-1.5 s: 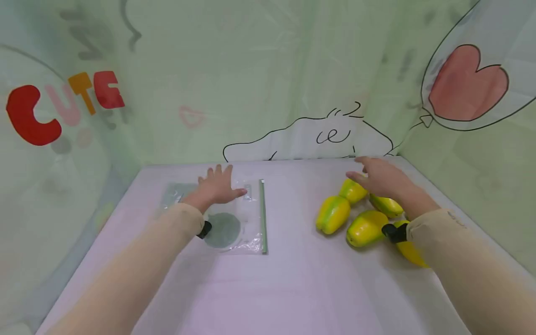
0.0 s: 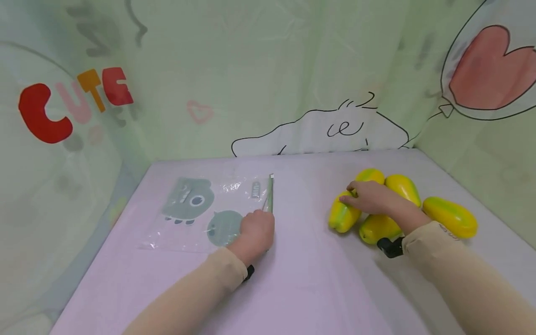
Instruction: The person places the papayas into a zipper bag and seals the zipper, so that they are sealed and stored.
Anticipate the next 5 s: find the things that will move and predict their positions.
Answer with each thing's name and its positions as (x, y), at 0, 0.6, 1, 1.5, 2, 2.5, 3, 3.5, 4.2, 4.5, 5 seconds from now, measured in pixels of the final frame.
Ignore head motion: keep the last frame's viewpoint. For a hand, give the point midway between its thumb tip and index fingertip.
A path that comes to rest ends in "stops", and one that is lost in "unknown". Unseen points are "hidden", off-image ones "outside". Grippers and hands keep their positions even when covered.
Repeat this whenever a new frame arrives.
clear zipper bag with green cartoon print: (214, 212) (224, 203) stops
yellow-green papaya: (343, 213) (343, 211) (343, 210) (308, 195) (281, 193) (264, 190) (253, 185) (232, 177) (225, 176) stops
left hand: (276, 230) (275, 214) (271, 213) (272, 212) (278, 213) (279, 212) (278, 210) (278, 207) (281, 214) stops
right hand: (357, 196) (353, 196) (357, 198) (333, 191) (306, 189) (291, 191) (282, 189) (266, 186) (306, 193) (375, 182) (470, 208)

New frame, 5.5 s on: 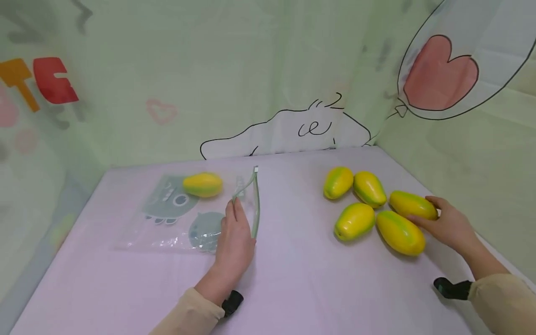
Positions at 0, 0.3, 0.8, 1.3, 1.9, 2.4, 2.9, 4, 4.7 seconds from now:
yellow-green papaya: (413, 206) (422, 204) (400, 167) (304, 176) (255, 197) (243, 190) (230, 186) (221, 186) (221, 186)
right hand: (432, 206) (446, 204) (428, 167) (329, 175) (280, 196) (268, 191) (259, 189) (277, 196) (426, 222)

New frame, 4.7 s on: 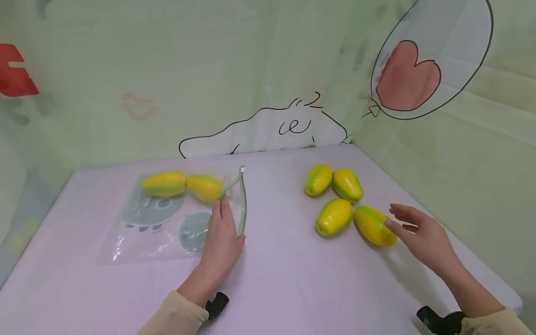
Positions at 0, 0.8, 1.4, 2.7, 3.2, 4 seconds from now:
yellow-green papaya: (374, 225) (381, 216) (288, 185) (221, 198) (213, 200) hidden
right hand: (397, 214) (402, 215) (317, 187) (250, 197) (244, 199) unknown

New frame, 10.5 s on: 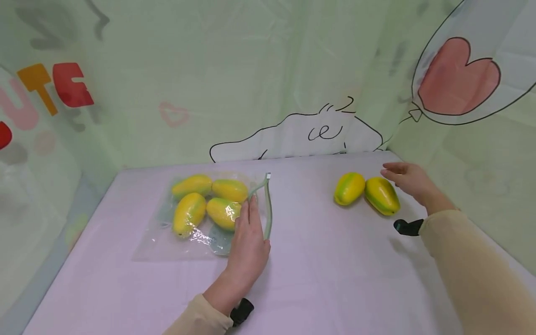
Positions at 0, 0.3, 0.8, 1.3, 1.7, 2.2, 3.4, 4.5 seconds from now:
yellow-green papaya: (382, 196) (382, 197) (389, 202) (400, 196) (376, 190) (300, 206) (259, 213) (228, 232)
right hand: (394, 169) (387, 177) (398, 183) (410, 178) (392, 175) (319, 192) (280, 208) (267, 220)

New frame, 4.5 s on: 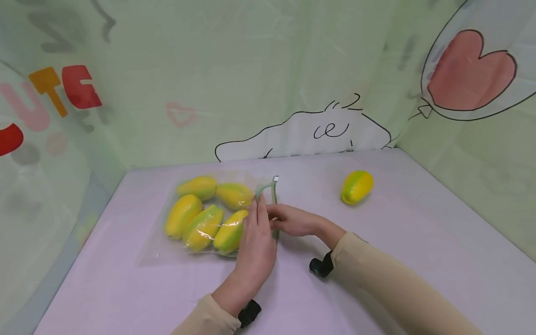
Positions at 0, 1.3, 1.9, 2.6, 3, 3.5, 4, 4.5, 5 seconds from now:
yellow-green papaya: (357, 187) (357, 187) (357, 187) (356, 187) (360, 193) (361, 197) (340, 198) (296, 206) (281, 202)
right hand: (271, 219) (356, 179) (384, 157) (377, 172) (384, 183) (387, 191) (366, 194) (323, 206) (306, 204)

